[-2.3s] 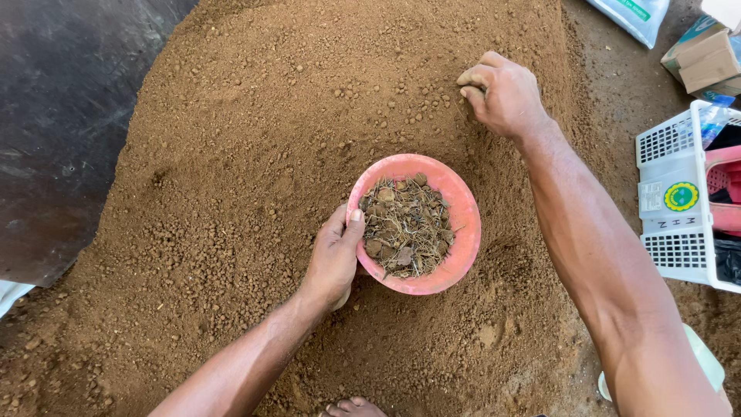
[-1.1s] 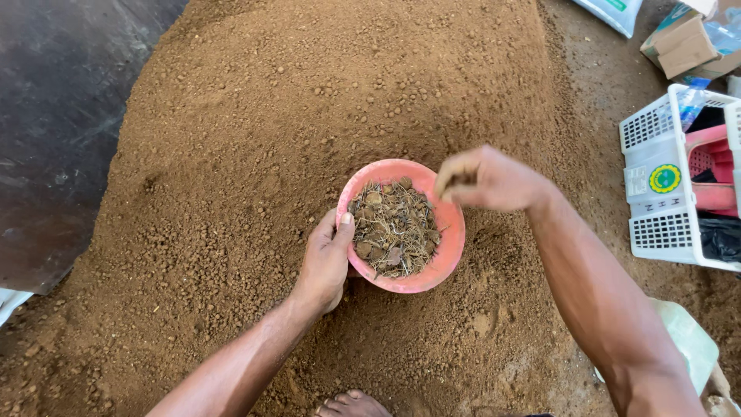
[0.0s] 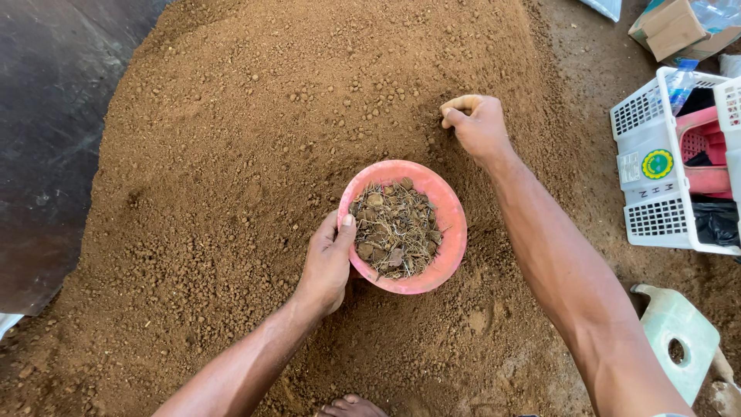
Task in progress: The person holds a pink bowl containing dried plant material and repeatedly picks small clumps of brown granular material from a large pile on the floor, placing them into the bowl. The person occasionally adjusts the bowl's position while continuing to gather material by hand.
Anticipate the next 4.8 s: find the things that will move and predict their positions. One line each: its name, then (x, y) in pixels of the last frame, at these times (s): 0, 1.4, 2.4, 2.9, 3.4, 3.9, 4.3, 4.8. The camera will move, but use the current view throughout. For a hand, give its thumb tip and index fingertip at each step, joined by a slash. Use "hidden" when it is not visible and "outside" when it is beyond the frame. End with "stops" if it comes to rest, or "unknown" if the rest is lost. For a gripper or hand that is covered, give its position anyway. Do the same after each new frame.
pink plastic bowl of dried roots and clods: (402, 227) (427, 228) (468, 226) (485, 211) (474, 203) (469, 200) (466, 198) (468, 192)
left hand: (350, 218)/(364, 210) (376, 217)/(390, 214) (424, 213)/(432, 215) (441, 199)/(446, 195) (430, 196)/(438, 199) (423, 198)/(429, 191) (418, 199)/(426, 193) (419, 191)/(428, 184)
right hand: (444, 112)/(442, 110) (546, 211)/(546, 210) (524, 156)/(525, 154) (525, 145)/(526, 142) (526, 168)/(523, 163) (492, 111)/(492, 110) (498, 124)/(494, 121) (466, 86)/(465, 80)

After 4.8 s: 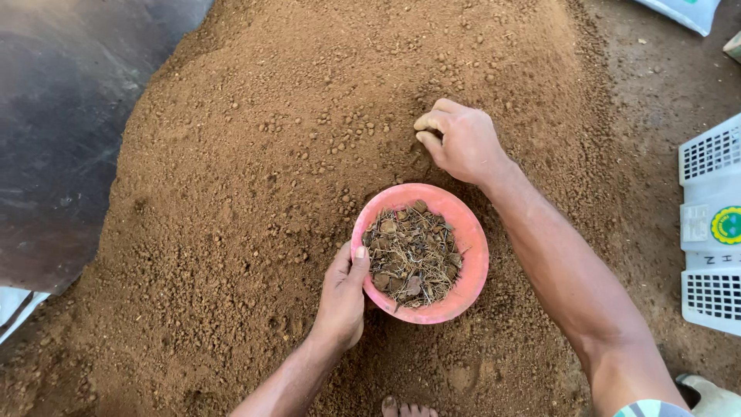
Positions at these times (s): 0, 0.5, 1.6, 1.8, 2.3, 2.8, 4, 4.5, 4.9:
pink plastic bowl of dried roots and clods: (419, 253) (421, 248) (408, 241) (407, 242) (402, 238) (399, 240) (399, 235) (400, 237) (400, 228)
left hand: (361, 249)/(377, 240) (361, 243)/(380, 236) (347, 243)/(363, 231) (347, 242)/(363, 228) (337, 240)/(355, 225) (333, 241)/(352, 230) (332, 239)/(348, 229) (334, 241)/(349, 224) (332, 236)/(350, 221)
right hand: (422, 136)/(422, 129) (452, 145)/(442, 138) (442, 64)/(444, 68) (442, 64)/(444, 68) (429, 103)/(427, 96) (431, 73)/(430, 72) (438, 56)/(433, 49) (430, 42)/(429, 47) (457, 164)/(440, 162)

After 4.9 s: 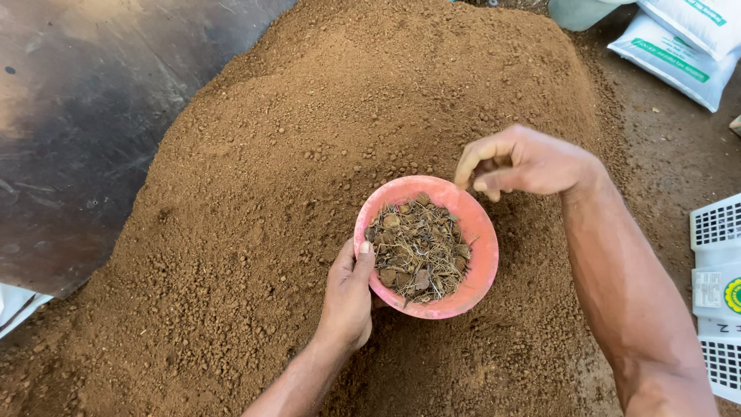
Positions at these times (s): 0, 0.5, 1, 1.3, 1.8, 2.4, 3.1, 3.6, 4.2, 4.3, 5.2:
pink plastic bowl of dried roots and clods: (426, 247) (425, 245) (425, 244) (427, 246) (430, 246) (430, 242) (414, 230) (433, 233) (460, 248) (459, 250) (409, 349)
left hand: (364, 249)/(380, 238) (363, 247)/(379, 237) (362, 244)/(380, 233) (365, 244)/(382, 234) (368, 246)/(384, 236) (366, 242)/(382, 232) (351, 236)/(366, 224) (372, 237)/(390, 230) (400, 242)/(414, 242) (399, 245)/(414, 240) (352, 339)/(366, 337)
right hand: (481, 189)/(466, 187) (461, 94)/(457, 93) (464, 96)/(463, 96) (462, 100)/(460, 100) (459, 89)/(457, 90) (445, 82)/(446, 85) (428, 91)/(431, 95) (503, 102)/(499, 95) (540, 96)/(528, 106) (538, 100)/(530, 106) (452, 177)/(451, 171)

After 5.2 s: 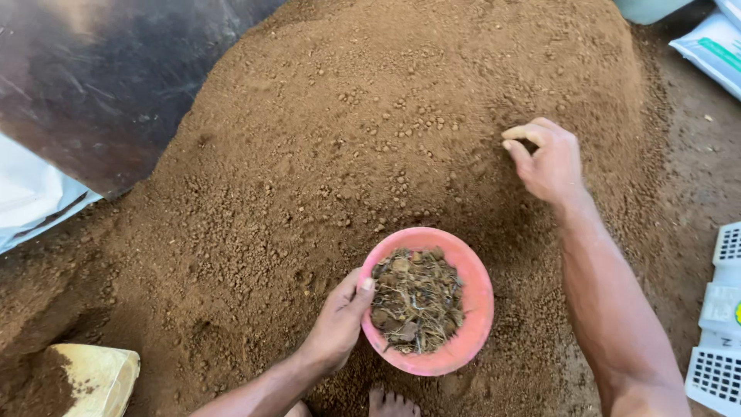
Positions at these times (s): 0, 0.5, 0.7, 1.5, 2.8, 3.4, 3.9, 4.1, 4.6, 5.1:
pink plastic bowl of dried roots and clods: (425, 301) (415, 298) (399, 303) outside (274, 375) (307, 362) (304, 363) (304, 369) (328, 377) (277, 317)
left hand: (372, 281)/(384, 282) (363, 283)/(378, 279) (344, 290)/(359, 278) outside (221, 372)/(240, 372) (261, 353)/(280, 341) (256, 354)/(274, 343) (261, 356)/(277, 349) (283, 359)/(301, 353) (224, 320)/(239, 314)
right hand: (506, 141)/(507, 135) (465, 137)/(469, 139) (418, 245)/(411, 242) (319, 250)/(320, 245) (377, 244)/(377, 240) (348, 313)/(342, 307) (418, 251)/(412, 249) (437, 287)/(435, 286) (434, 208)/(430, 202) (394, 225)/(383, 217)

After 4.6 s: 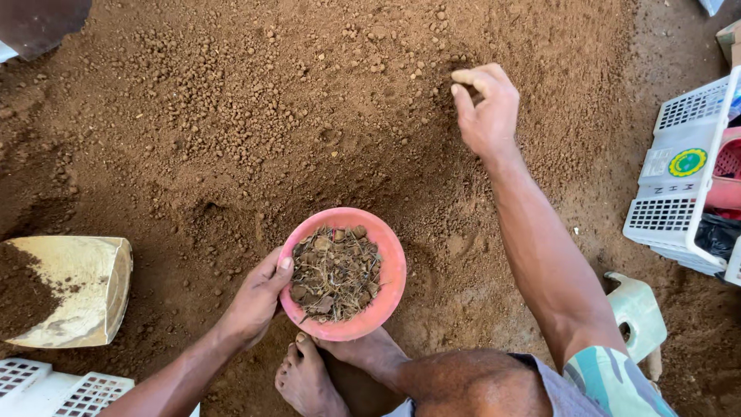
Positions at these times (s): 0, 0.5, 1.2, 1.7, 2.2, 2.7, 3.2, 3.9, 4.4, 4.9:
pink plastic bowl of dried roots and clods: (342, 273) (279, 216) (242, 271) (239, 324) (267, 304) (279, 316) (276, 333) (271, 354) (284, 319) (262, 268)
left hand: (292, 259)/(307, 253) (215, 221)/(231, 214) (165, 286)/(185, 262) (164, 332)/(189, 319) (198, 306)/(215, 284) (212, 319)/(229, 294) (200, 345)/(218, 315) (193, 373)/(215, 343) (217, 320)/(229, 298) (190, 273)/(210, 277)
right hand: (460, 87)/(457, 80) (417, 106)/(404, 95) (325, 293)/(303, 274) (333, 76)/(313, 63) (371, 181)/(384, 199) (354, 174)/(340, 159) (296, 134)/(283, 129) (226, 212)/(258, 213) (229, 119)/(213, 59) outside

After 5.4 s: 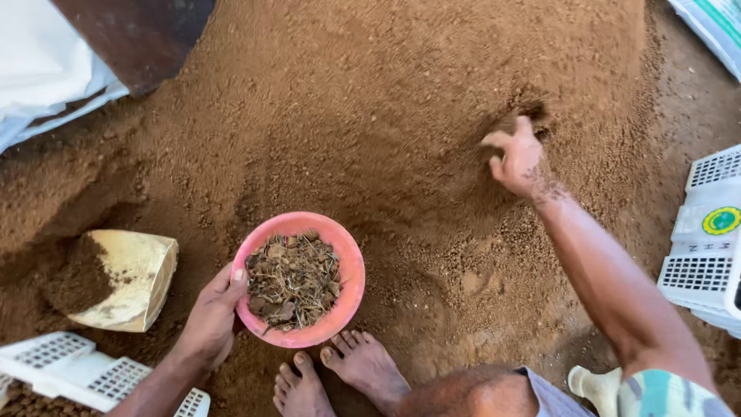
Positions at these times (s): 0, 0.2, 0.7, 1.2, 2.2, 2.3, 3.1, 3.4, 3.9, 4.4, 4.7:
pink plastic bowl of dried roots and clods: (298, 279) (308, 268) (337, 278) (366, 266) (408, 254) (407, 251) (426, 227) (429, 214) stops
left hand: (242, 269)/(254, 280) (253, 261)/(265, 260) (285, 267)/(297, 265) (320, 246)/(332, 247) (365, 231)/(375, 237) (364, 231)/(375, 234) (378, 212)/(388, 204) (381, 201)/(390, 193) (375, 202)/(385, 194) (382, 195)/(393, 189) (380, 198)/(391, 190)
right hand: (505, 156)/(489, 139) (542, 83)/(525, 73) (405, 85)/(403, 49) (553, 158)/(554, 147) (576, 98)/(576, 95) (576, 98)/(575, 95) (585, 92)/(584, 96) (572, 60)/(570, 63) (574, 54)/(575, 55) (488, 185)/(484, 183) (517, 111)/(519, 108)

